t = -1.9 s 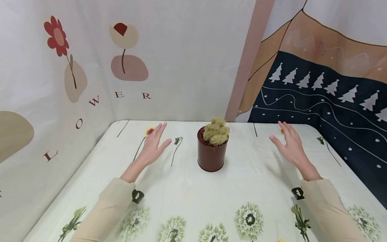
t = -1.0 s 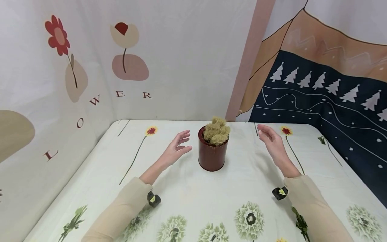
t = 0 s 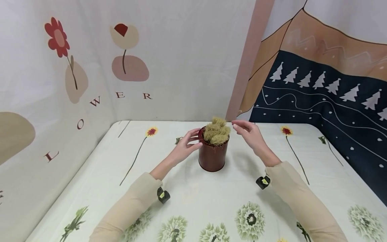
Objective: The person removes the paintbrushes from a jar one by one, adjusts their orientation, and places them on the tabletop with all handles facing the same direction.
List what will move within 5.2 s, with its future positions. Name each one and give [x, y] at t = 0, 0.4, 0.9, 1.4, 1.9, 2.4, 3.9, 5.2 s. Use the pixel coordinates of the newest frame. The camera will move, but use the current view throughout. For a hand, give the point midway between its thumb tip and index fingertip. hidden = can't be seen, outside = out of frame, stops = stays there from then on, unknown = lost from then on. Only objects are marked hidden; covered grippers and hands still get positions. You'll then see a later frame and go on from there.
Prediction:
orange-handled paintbrush: hidden hidden [218, 122] [218, 123] [220, 119] [225, 115] [248, 111] [241, 147]
right hand: [229, 123] [221, 122] [219, 121] [219, 120] [222, 115] [229, 104] [258, 89] [241, 125]

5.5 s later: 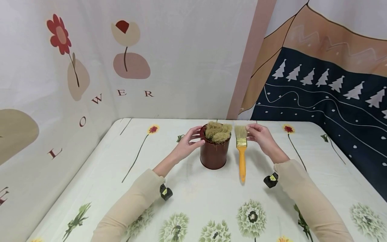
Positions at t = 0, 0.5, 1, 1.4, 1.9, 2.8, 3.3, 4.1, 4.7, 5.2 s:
orange-handled paintbrush: [242, 150] [239, 154] [237, 156] stops
right hand: [241, 127] [238, 134] [236, 137] [236, 139] [236, 139] [234, 131] [228, 137] [219, 138] [220, 135] [225, 126]

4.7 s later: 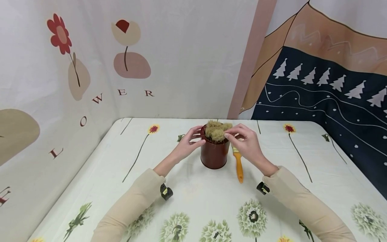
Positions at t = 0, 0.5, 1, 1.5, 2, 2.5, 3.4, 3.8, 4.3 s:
orange-handled paintbrush: [218, 136] [222, 131] [227, 125] [229, 122] [236, 114] [245, 108] [255, 123] [257, 134] [257, 144]
right hand: [221, 135] [226, 125] [234, 114] [238, 106] [248, 94] [262, 87] [265, 98] [260, 108] [258, 119]

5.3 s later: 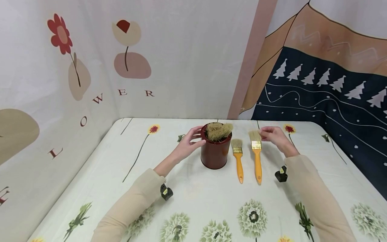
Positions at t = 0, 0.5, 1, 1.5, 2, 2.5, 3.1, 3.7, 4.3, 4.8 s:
orange-handled paintbrush: [257, 153] [254, 157] [254, 157] [257, 167] stops
right hand: [254, 131] [250, 138] [251, 139] [250, 136] [244, 132] [236, 133] [228, 135] [218, 135] stops

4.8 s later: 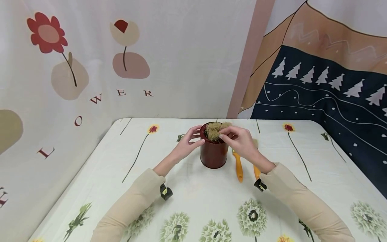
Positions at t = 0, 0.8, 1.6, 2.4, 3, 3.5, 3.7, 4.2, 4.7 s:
orange-handled paintbrush: [213, 133] [216, 131] [223, 130] [236, 116] [247, 110] [258, 115] [261, 121] [270, 133] [273, 144]
right hand: [215, 135] [219, 131] [228, 120] [248, 98] [261, 88] [268, 92] [268, 96] [270, 108] [272, 120]

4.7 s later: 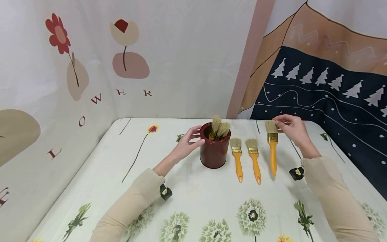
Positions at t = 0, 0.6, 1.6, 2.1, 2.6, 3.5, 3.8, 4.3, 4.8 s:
orange-handled paintbrush: [273, 145] [272, 154] [270, 158] stops
right hand: [271, 121] [268, 131] [266, 139] [264, 137] [256, 132] [239, 127] [232, 123] [224, 118] [215, 120]

